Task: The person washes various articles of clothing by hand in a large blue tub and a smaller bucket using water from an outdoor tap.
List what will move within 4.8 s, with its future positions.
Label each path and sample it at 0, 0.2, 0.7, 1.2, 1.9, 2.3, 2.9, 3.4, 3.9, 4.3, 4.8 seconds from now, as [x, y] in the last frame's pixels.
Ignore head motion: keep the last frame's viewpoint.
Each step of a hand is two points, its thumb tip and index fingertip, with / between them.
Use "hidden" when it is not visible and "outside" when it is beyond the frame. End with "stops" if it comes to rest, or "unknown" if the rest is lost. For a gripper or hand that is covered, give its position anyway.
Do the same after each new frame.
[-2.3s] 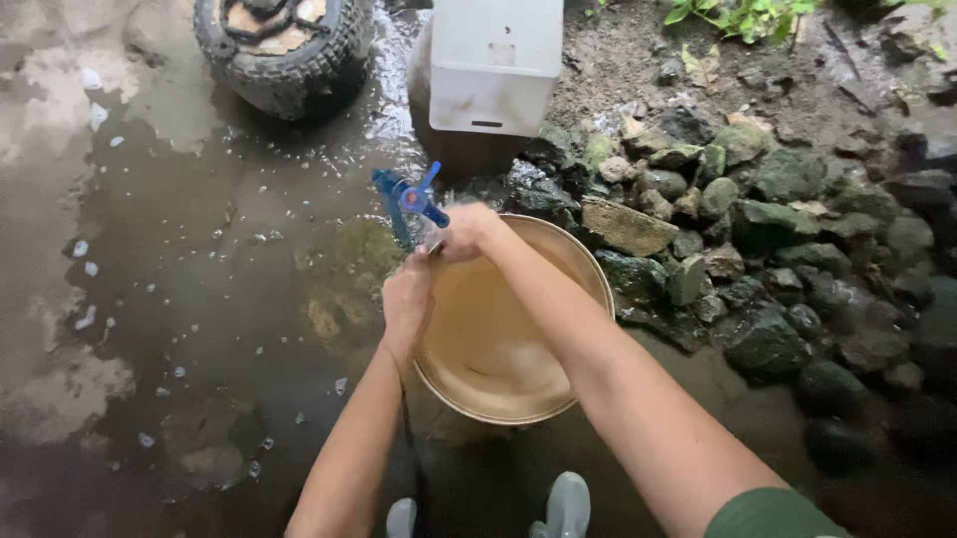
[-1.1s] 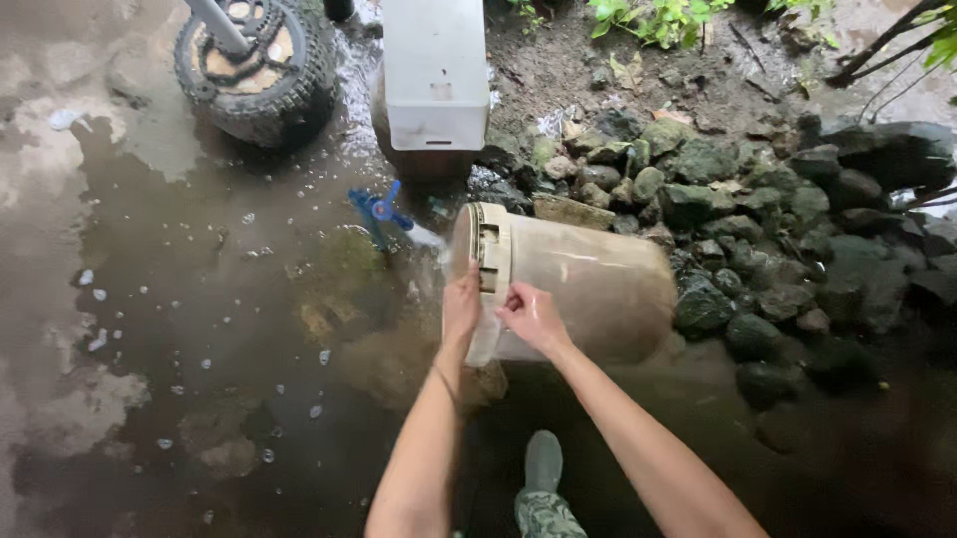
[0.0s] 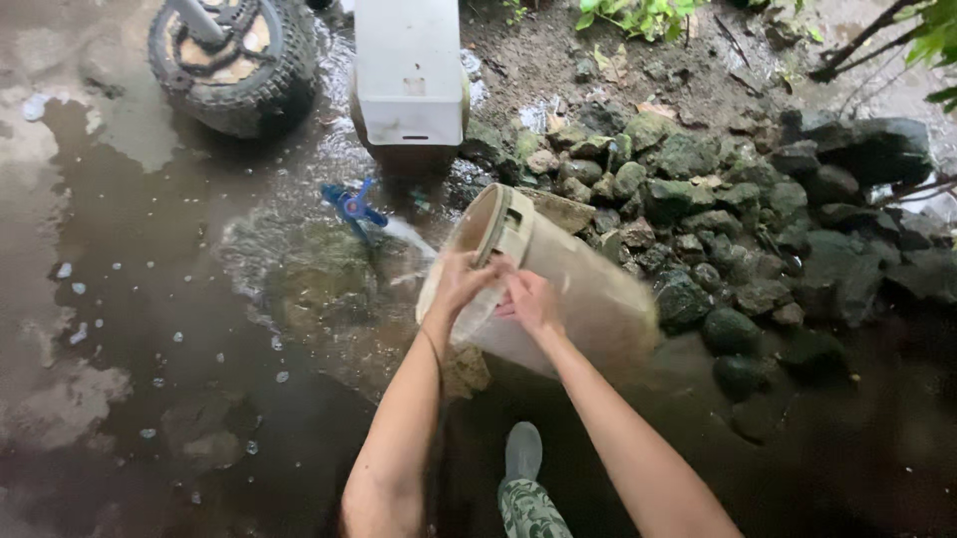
beige plastic bucket: [535, 287] [483, 284] [454, 266] [445, 292] hidden hidden hidden hidden hidden hidden hidden
left hand: [493, 257]/[495, 264] [525, 299]/[507, 296] [470, 342]/[470, 341] [486, 344]/[488, 323] [834, 502]/[861, 500] outside outside outside outside outside outside
right hand: [508, 275]/[503, 287] [537, 286]/[523, 297] [490, 336]/[490, 341] [536, 354]/[546, 338] outside outside outside outside outside outside outside

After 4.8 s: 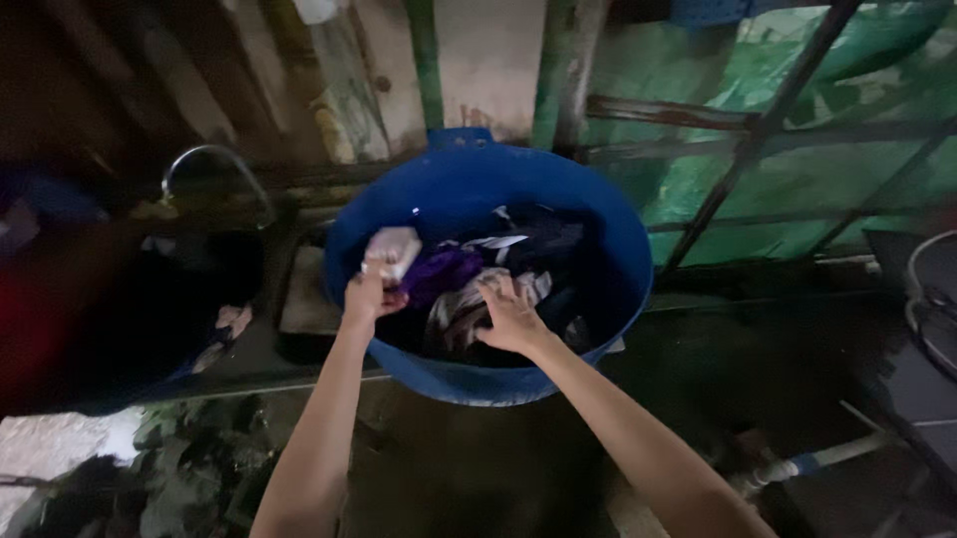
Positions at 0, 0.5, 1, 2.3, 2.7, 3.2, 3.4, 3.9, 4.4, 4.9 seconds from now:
white scrub brush: [392, 253] [486, 267] hidden hidden hidden hidden hidden hidden hidden hidden
bundle of black clothes: [132, 341] [132, 341] [132, 341] [162, 340] [175, 344] [183, 357] [183, 347] [174, 395] outside outside
left hand: [382, 263]/[395, 276] [467, 298]/[474, 269] [433, 282]/[439, 267] [181, 355]/[160, 353] [188, 380]/[149, 374] [191, 376]/[146, 360] [181, 369]/[163, 364] [164, 429]/[148, 420] outside outside
right hand: [480, 330]/[480, 276] [524, 320]/[509, 278] [458, 314]/[463, 268] [198, 325]/[228, 294] [204, 314]/[238, 294] [226, 344]/[256, 333] [220, 333]/[247, 333] [232, 353]/[235, 361] [92, 501]/[98, 526] outside

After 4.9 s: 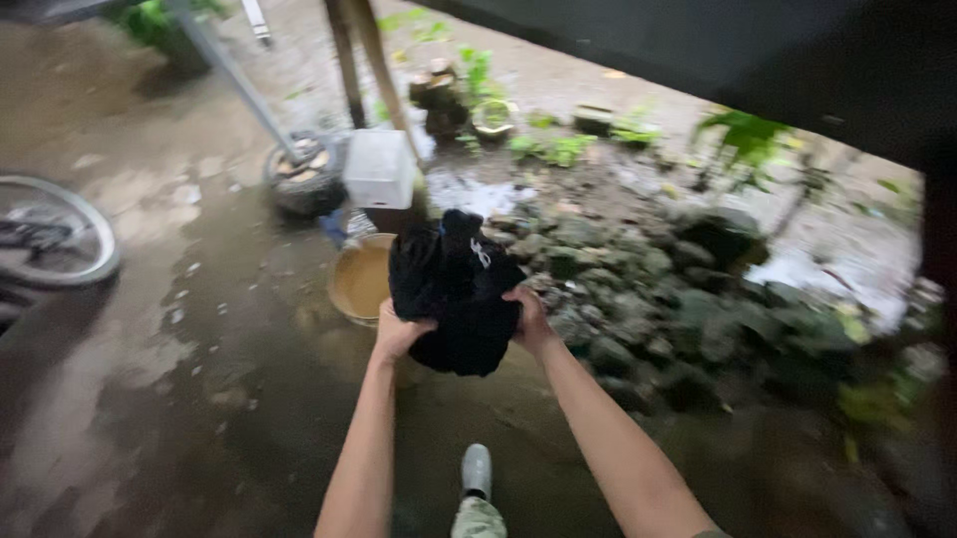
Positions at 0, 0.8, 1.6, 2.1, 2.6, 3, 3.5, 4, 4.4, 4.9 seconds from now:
bundle of black clothes: [456, 293] [404, 298] [420, 277] stops
bundle of brown, peach and white clothes: outside outside outside outside [924, 411] [915, 417] [937, 423] [925, 371] [869, 347] [870, 376]
left hand: [434, 323]/[430, 302] [396, 322]/[385, 299] [454, 292]/[458, 276] [747, 396]/[765, 392] [836, 415]/[861, 413] [851, 387]/[857, 386] [793, 383]/[806, 371] [821, 335]/[810, 366] [814, 331]/[813, 346] [854, 343]/[846, 329]
right hand: [511, 292]/[508, 292] [423, 283]/[435, 280] [525, 290]/[535, 288] [793, 409]/[813, 401] [842, 403]/[920, 406] [821, 395]/[876, 372] [898, 416]/[919, 419] [887, 392]/[914, 384] [841, 362]/[862, 350] [897, 402]/[897, 398]

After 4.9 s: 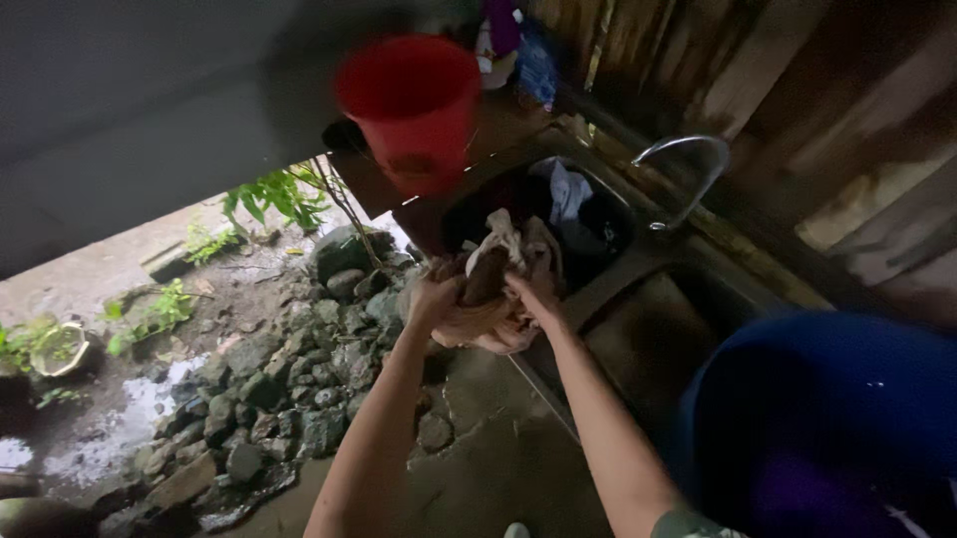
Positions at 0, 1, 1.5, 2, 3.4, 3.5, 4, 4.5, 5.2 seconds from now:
bundle of brown, peach and white clothes: [486, 287] [438, 313] [402, 293] [489, 282] [393, 307] [357, 328] outside outside outside
left hand: [459, 277]/[451, 267] [394, 317]/[413, 317] [351, 285]/[384, 282] [480, 247]/[449, 236] [325, 327]/[350, 318] [284, 354]/[310, 340] outside outside outside
right hand: [515, 276]/[513, 272] [471, 309]/[475, 305] [453, 280]/[459, 275] [528, 269]/[538, 263] [438, 289]/[440, 293] [409, 299]/[411, 301] [190, 489]/[183, 479] outside outside

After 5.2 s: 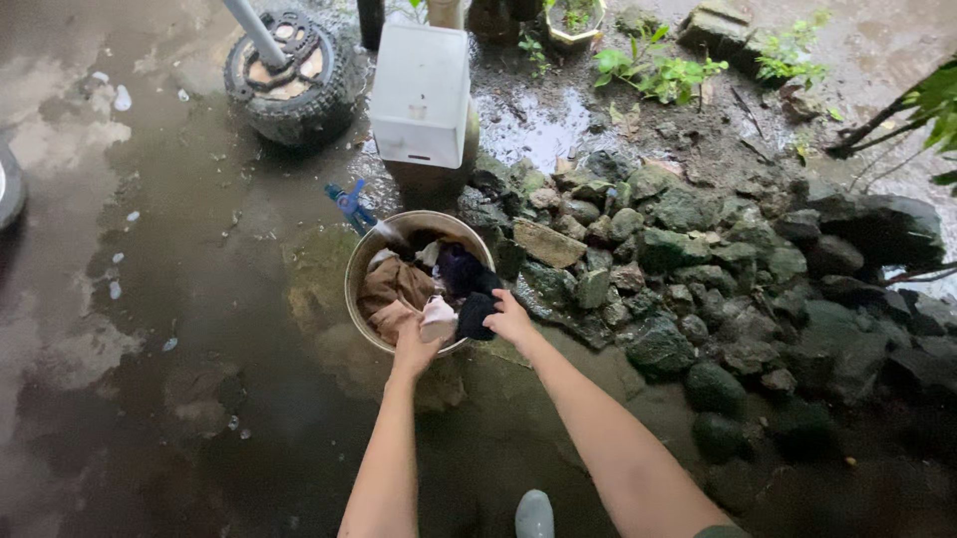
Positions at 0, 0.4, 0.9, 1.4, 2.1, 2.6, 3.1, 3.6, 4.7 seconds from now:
left hand: [443, 336]/[426, 315] [468, 346]/[478, 307] [421, 301]/[403, 291] [456, 306]/[451, 287] [687, 362]/[696, 348] outside outside outside outside
right hand: [484, 320]/[493, 289] [487, 313]/[488, 298] [490, 307]/[491, 291] [513, 314]/[515, 295] [727, 372]/[727, 357] outside outside outside outside

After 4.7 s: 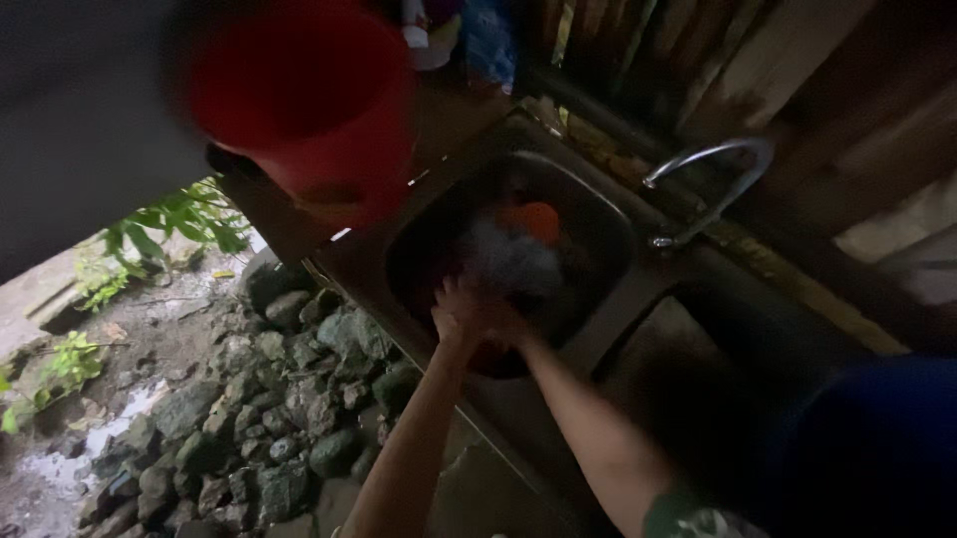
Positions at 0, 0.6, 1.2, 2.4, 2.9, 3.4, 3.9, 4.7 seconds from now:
bundle of maroon, orange and light blue clothes: [501, 269] [491, 281] [482, 296] outside outside outside outside outside
left hand: [485, 303]/[464, 275] [473, 297]/[447, 277] [459, 284]/[444, 277] outside outside outside outside outside
right hand: [470, 325]/[478, 290] [483, 318]/[484, 304] [484, 325]/[483, 318] outside outside outside outside outside

